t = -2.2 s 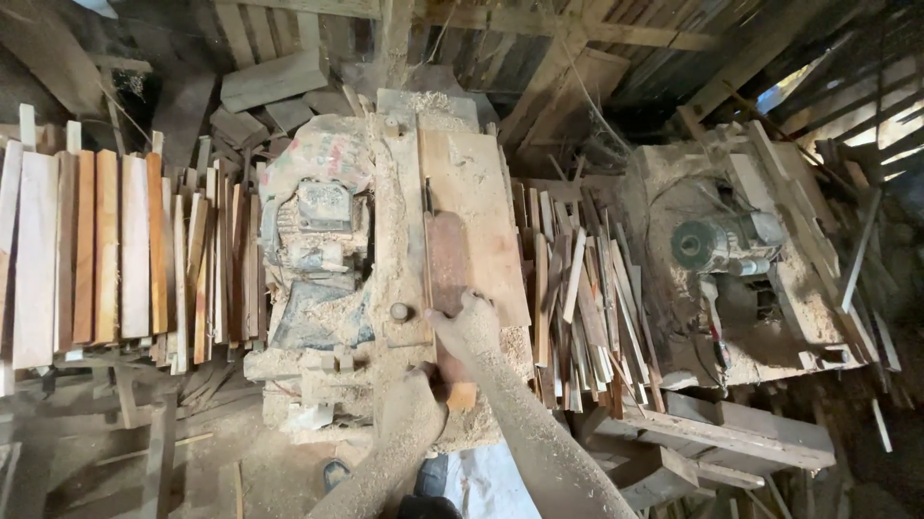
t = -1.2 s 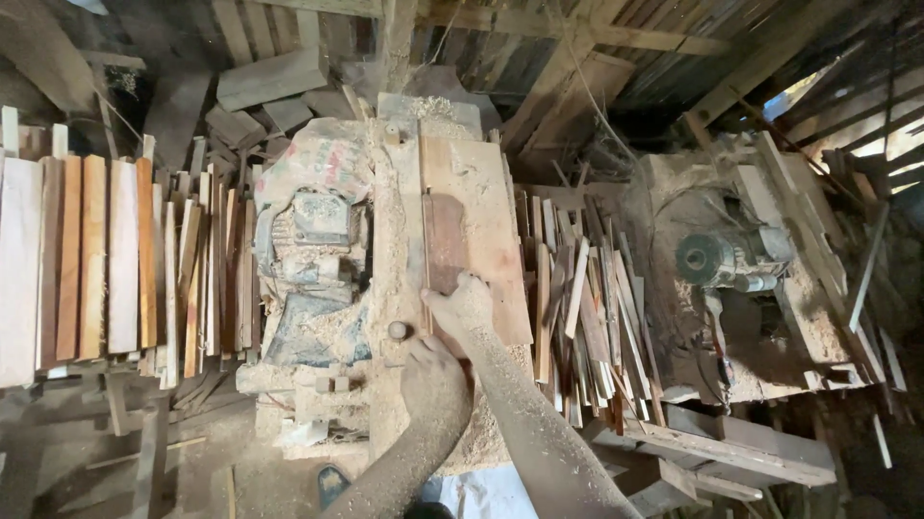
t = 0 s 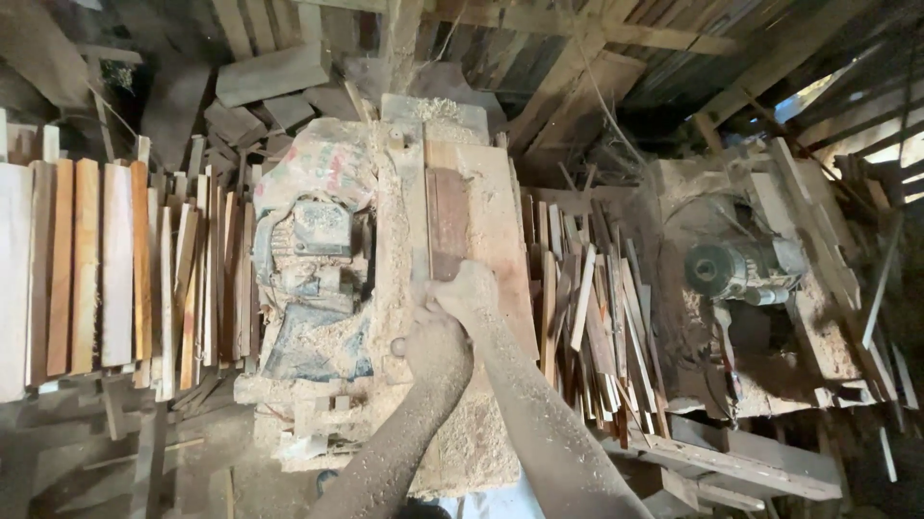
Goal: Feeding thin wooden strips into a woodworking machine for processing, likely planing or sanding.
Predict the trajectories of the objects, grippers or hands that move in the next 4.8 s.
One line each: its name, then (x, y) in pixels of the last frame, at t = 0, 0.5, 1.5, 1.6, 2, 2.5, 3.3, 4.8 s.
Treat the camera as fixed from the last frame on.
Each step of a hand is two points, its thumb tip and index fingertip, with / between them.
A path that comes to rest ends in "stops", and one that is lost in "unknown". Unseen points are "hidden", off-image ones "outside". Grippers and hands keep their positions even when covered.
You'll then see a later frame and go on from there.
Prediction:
reddish-brown wooden board: (450, 245) (450, 249) (555, 408) (540, 370) (479, 401) (456, 394) (453, 350) (451, 303)
left hand: (457, 329)/(439, 319) (448, 323)/(438, 320) (520, 433)/(508, 401) (525, 409)/(501, 370) (460, 470)/(464, 471) outside/(442, 441) (438, 468)/(447, 407) (436, 406)/(445, 355)
right hand: (425, 281)/(449, 277) (423, 290)/(445, 282) (546, 429)/(531, 377) (523, 415)/(512, 366) (487, 389)/(478, 404) (429, 399)/(439, 379) (428, 364)/(434, 351) (428, 307)/(431, 300)

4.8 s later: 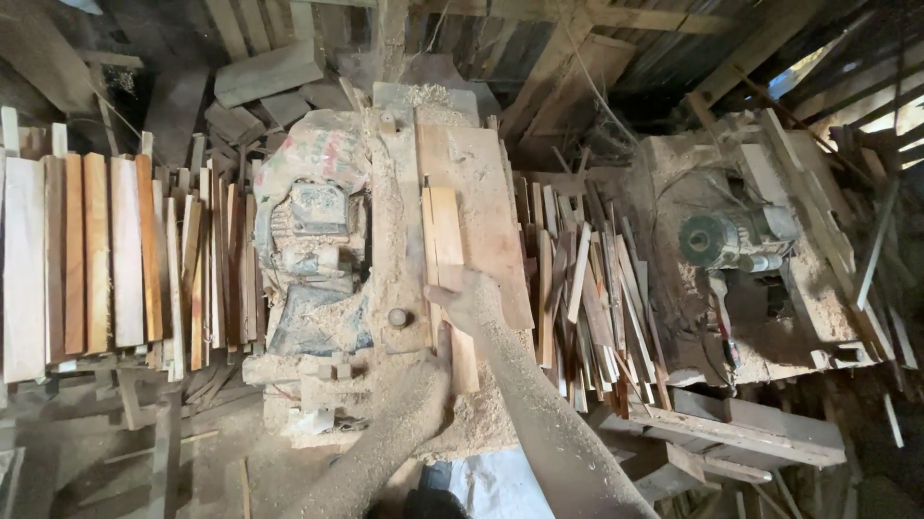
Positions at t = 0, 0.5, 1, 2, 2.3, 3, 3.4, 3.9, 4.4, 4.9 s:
reddish-brown wooden board: (449, 283) (453, 334) (540, 347) (452, 369) (446, 352) (445, 317) (445, 302) (446, 287) (445, 270) (441, 251)
pointed pale wooden strip: hidden hidden (489, 316) (490, 273) stops
left hand: (438, 382)/(445, 333) (443, 393)/(461, 425) (507, 390)/(504, 379) (463, 459)/(438, 417) (469, 474)/(439, 404) (446, 417)/(442, 372) (448, 414)/(440, 355) (443, 393)/(449, 351) (451, 380)/(443, 320) (437, 373)/(444, 332)
right hand: (426, 287)/(429, 282) (432, 342)/(450, 330) (533, 338)/(542, 360) (432, 374)/(443, 385) (430, 352)/(445, 377) (426, 315)/(440, 341) (425, 298)/(434, 322) (425, 283)/(428, 294) (423, 263)/(431, 279) (418, 293)/(437, 296)

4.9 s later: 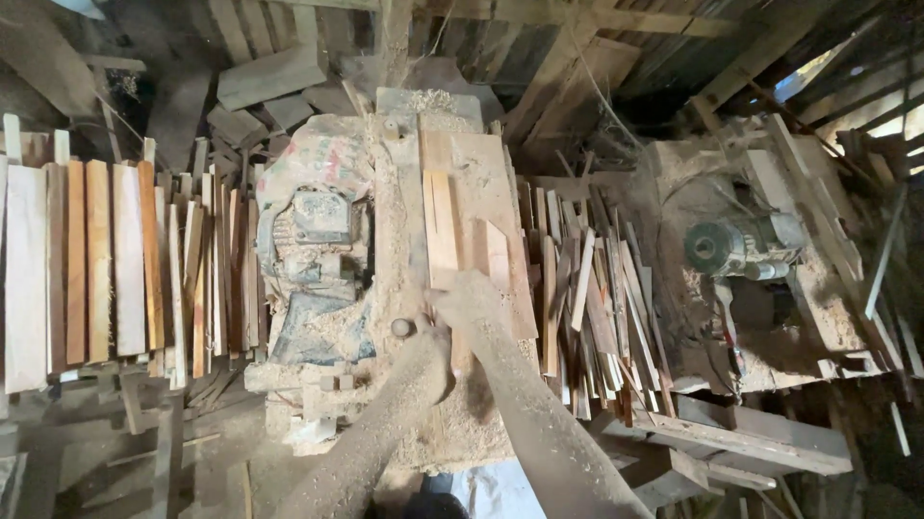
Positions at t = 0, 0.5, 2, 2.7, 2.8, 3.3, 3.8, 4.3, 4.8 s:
reddish-brown wooden board: (445, 262) (446, 252) (461, 407) (450, 356) (449, 350) (447, 322) (448, 306) (446, 291) (443, 281)
left hand: (440, 386)/(447, 344) (437, 359)/(431, 325) (471, 456)/(463, 451) (438, 464)/(437, 386) (438, 457)/(438, 380) (453, 402)/(444, 372) (460, 381)/(442, 352) (453, 369)/(441, 344) (455, 370)/(447, 346)
right hand: (421, 304)/(441, 307) (429, 304)/(443, 301) (437, 368)/(462, 374) (424, 324)/(446, 346) (425, 322)/(442, 337) (427, 297)/(440, 312) (426, 278)/(441, 288) (426, 302)/(445, 312) (423, 298)/(439, 295)

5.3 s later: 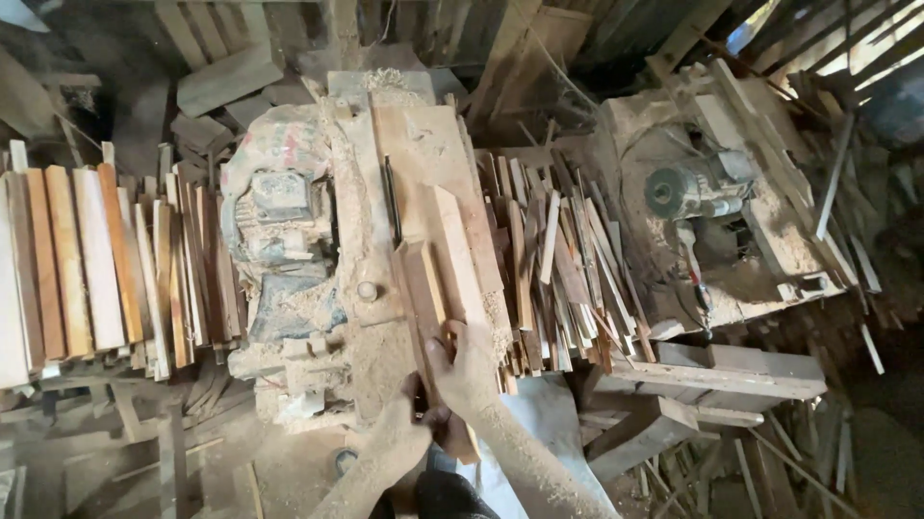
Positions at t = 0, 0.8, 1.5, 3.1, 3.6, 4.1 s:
reddish-brown wooden board: (437, 343) (492, 278) (461, 298) (423, 340) (415, 320) (411, 289)
pointed pale wooden strip: (456, 252) (456, 252) (473, 250) (533, 277) stops
left hand: (439, 408)/(435, 388) (462, 334)/(451, 315) (473, 343)/(462, 345) (436, 416)/(432, 410) (411, 408)/(423, 371) (448, 368)/(408, 346)
right hand: (434, 340)/(444, 328) (467, 287)/(489, 276) (494, 305)/(494, 281) (411, 327)/(423, 332) (401, 299)/(410, 308) (398, 275)/(400, 282)

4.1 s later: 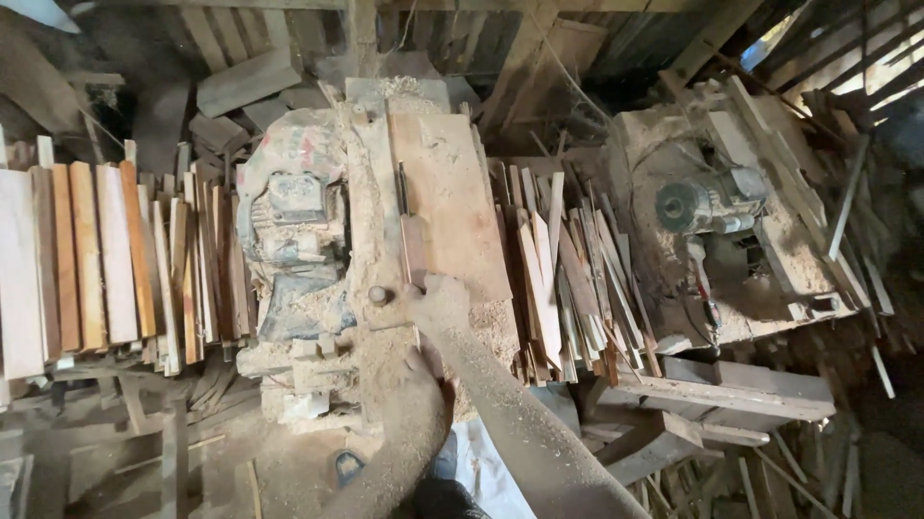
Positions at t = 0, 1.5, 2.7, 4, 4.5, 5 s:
reddish-brown wooden board: (422, 300) (414, 241) (409, 201) (439, 366) (422, 316) (419, 293)
left hand: (456, 380)/(417, 356) (437, 321)/(416, 312) (425, 283)/(407, 267) (452, 379)/(435, 370) (433, 459)/(431, 378) (428, 427)/(431, 353)
right hand: (409, 286)/(411, 292) (398, 277)/(421, 274) (395, 244)/(420, 236) (425, 326)/(434, 343) (409, 293)/(420, 312) (409, 271)/(416, 289)

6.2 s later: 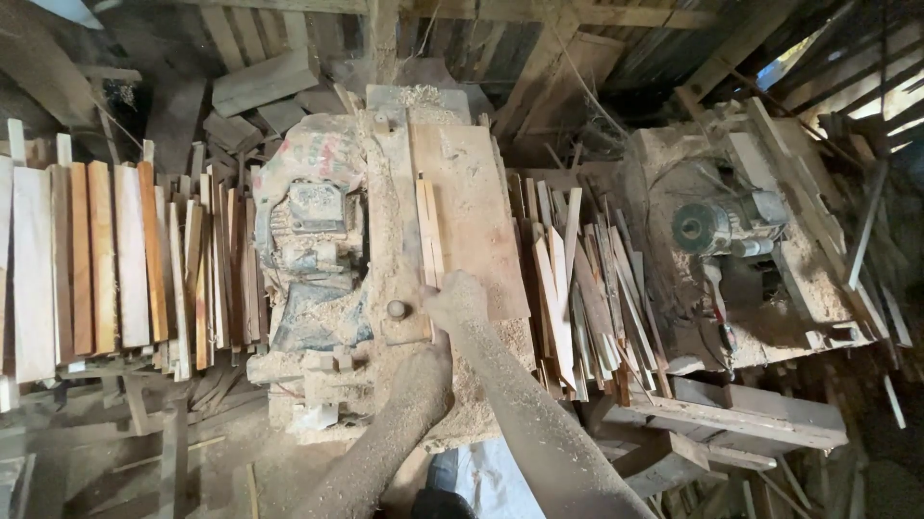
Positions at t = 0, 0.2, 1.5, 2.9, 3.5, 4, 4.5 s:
reddish-brown wooden board: (432, 259) (432, 252) (572, 323) outside outside outside hidden
pointed pale wooden strip: (554, 306) (554, 306) (556, 286) (24, 254) outside outside hidden
left hand: (437, 391)/(438, 327) (439, 375)/(436, 335) (557, 380)/(527, 380) (23, 330)/(2, 315) outside (38, 292)/(39, 275) (415, 338)/(419, 318)
right hand: (422, 291)/(433, 303) (418, 283)/(437, 289) (550, 340)/(563, 337) (36, 320)/(67, 326) outside (54, 331)/(62, 289) (427, 349)/(426, 307)

